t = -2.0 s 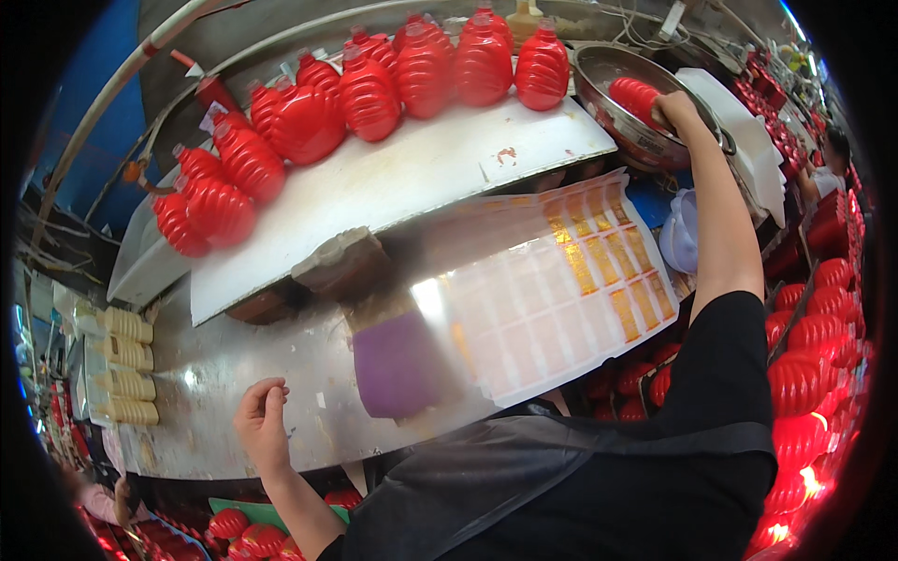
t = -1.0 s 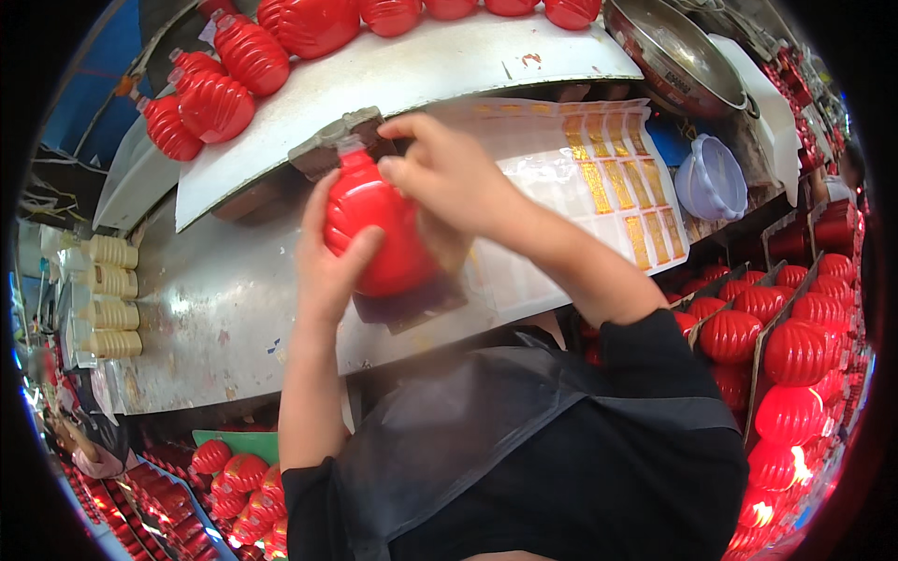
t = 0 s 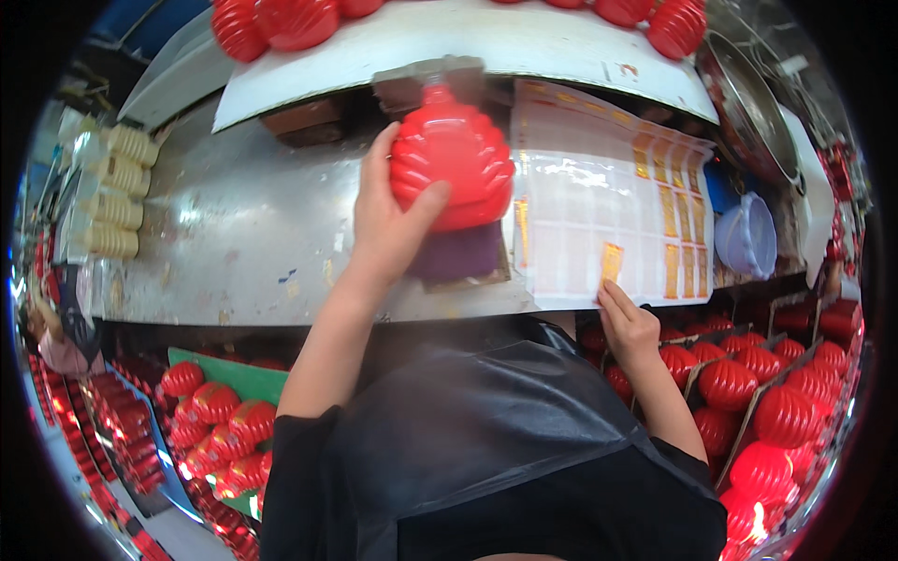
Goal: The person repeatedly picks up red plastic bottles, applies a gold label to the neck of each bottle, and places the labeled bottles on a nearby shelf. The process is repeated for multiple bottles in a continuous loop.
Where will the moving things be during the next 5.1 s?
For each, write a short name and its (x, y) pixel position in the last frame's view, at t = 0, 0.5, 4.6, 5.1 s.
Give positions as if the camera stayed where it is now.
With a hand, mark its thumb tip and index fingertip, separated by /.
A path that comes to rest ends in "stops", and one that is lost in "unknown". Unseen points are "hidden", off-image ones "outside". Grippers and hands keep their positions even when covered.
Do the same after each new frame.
flat brown scraper: (553, 222) (576, 227) hidden hidden
gold label: (612, 262) hidden (468, 165) (468, 165)
right hand: (600, 308)/(603, 288) (544, 155)/(528, 145) unknown

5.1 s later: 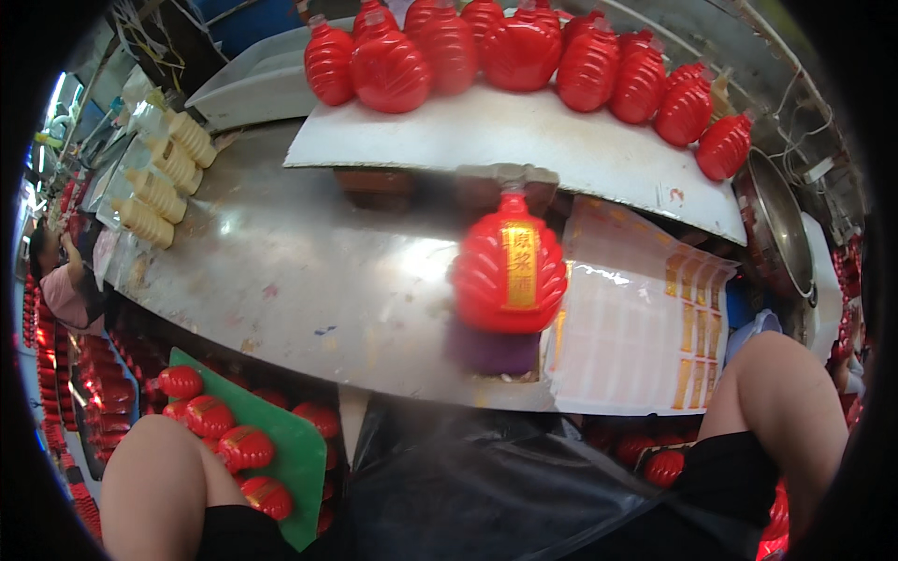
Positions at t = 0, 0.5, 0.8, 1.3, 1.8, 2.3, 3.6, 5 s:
red ribbed plastic bottle: (509, 271) (509, 271) (502, 275) (499, 276) (501, 273) (499, 275) (505, 288) (503, 273)
flat brown scraper: hidden hidden (569, 358) (562, 356) (562, 355) (577, 347) (570, 323) (496, 351)
gold label: (521, 265) (521, 265) (506, 263) (503, 264) (507, 264) (506, 267) (513, 282) (509, 266)

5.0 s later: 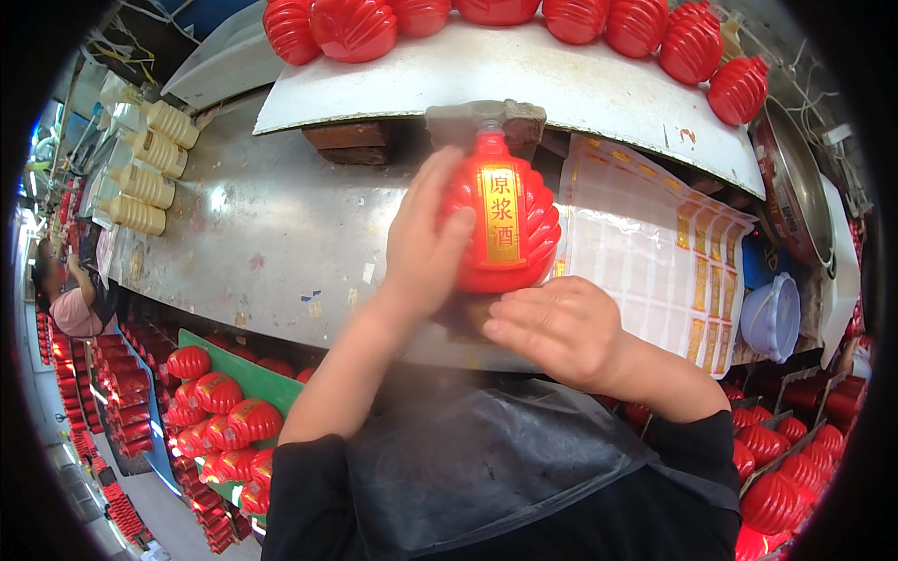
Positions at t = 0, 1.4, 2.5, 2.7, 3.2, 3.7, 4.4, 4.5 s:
red ribbed plastic bottle: (497, 222) (497, 223) (501, 225) (499, 227) (499, 235) (508, 250) (497, 233) (494, 234)
flat brown scraper: (480, 314) (539, 208) (518, 141) (538, 138) (527, 196) (524, 183) (513, 278) (524, 238)
gold label: (501, 215) (500, 209) (504, 218) (506, 225) (509, 241) (514, 261) (503, 231) (503, 231)
left hand: (467, 210)/(450, 157) (508, 256)/(455, 183) (486, 207)/(467, 152) (487, 174)/(471, 151) (477, 161)/(481, 156) (506, 249)/(482, 160) (489, 156)/(471, 143) (489, 156)/(472, 143)
right hand: (524, 318)/(504, 303) (547, 203)/(537, 174) (530, 144)/(523, 110) (538, 133)/(531, 103) (538, 195)/(531, 154) (541, 194)/(525, 146) (536, 303)/(527, 295) (543, 279)/(534, 268)

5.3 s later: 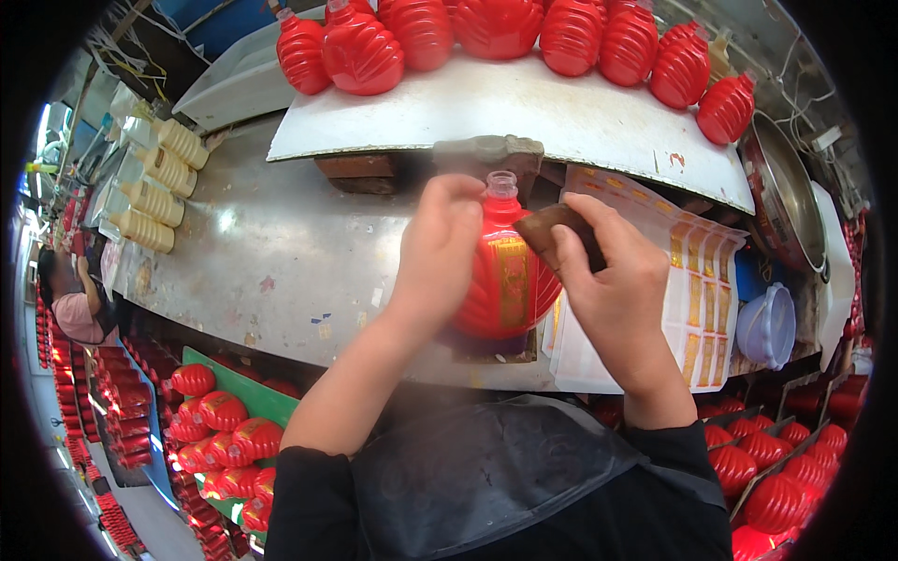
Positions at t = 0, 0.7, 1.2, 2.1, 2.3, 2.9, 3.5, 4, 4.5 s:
red ribbed plastic bottle: (502, 271) (499, 261) (504, 276) (502, 273) (503, 276) (487, 272) (352, 376) (169, 508) (194, 503)
flat brown scraper: (557, 234) (510, 352) (562, 238) (544, 264) (555, 248) (495, 272) (577, 171) (461, 129) (600, 51)
gold label: (512, 279) (505, 265) (515, 286) (511, 296) (510, 284) (504, 246) (357, 357) (166, 503) hidden
left hand: (472, 203)/(475, 190) (459, 194)/(466, 183) (463, 211)/(470, 196) (479, 223)/(470, 196) (515, 244)/(479, 191) (487, 197)/(469, 196) (324, 337)/(322, 337) (151, 516)/(161, 524) (183, 513)/(185, 516)
right hand: (559, 230)/(567, 199) (534, 344)/(524, 330) (565, 233)/(574, 209) (552, 256)/(557, 225) (556, 237)/(559, 208) (533, 305)/(510, 289) (574, 146)/(557, 117) (441, 103)/(419, 78) (592, 34)/(576, 27)

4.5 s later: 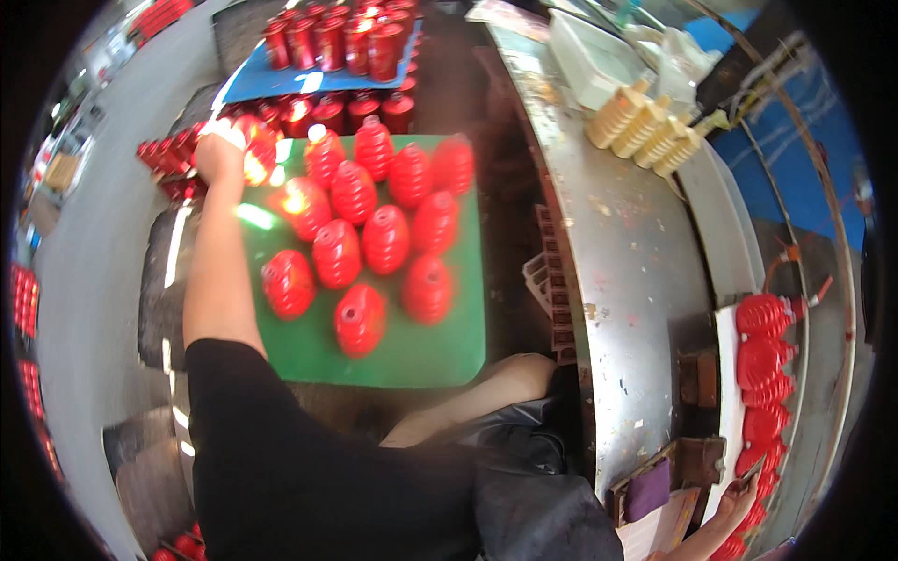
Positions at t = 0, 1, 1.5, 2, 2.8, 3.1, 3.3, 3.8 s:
red ribbed plastic bottle: (759, 362) (758, 360) (758, 475) outside outside outside outside (664, 477)
flat brown scraper: (747, 477) (753, 501) (756, 514) outside outside outside outside (639, 543)
left hand: (230, 130)/(225, 133) (253, 118)/(247, 127) (577, 149)/(581, 149) (688, 396)/(690, 397) (651, 466)/(654, 465) (658, 478)/(662, 477) (674, 503)/(692, 499) (681, 489)/(697, 454)
right hand: (755, 470)/(757, 460) (783, 343)/(789, 351) (778, 492)/(773, 492) outside outside unknown

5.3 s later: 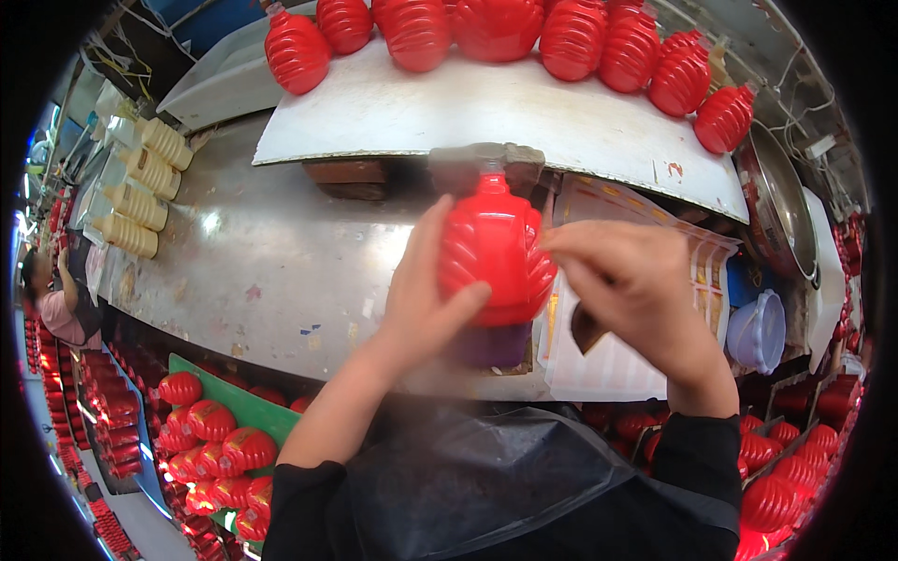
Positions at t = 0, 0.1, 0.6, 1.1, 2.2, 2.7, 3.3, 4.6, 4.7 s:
flat brown scraper: (588, 327) (586, 324) (574, 312) (564, 301) (565, 335) (568, 327) (565, 328) (507, 169) (520, 171)
gold label: hidden (512, 224) (498, 247) stops
left hand: (489, 291)/(441, 200) (488, 256)/(449, 185) (500, 249)/(456, 189) (509, 294)/(457, 203) (492, 273)/(510, 229) (496, 271)/(477, 199) (497, 274)/(478, 198) (494, 246)/(467, 184) (495, 236)/(469, 184)
right hand: (567, 271)/(562, 257) (539, 285)/(523, 266) (514, 336)/(507, 304) (518, 249)/(508, 205) (517, 284)/(529, 199) (519, 266)/(526, 197) (521, 267)/(530, 205) (514, 171)/(509, 148) (520, 176)/(508, 149)

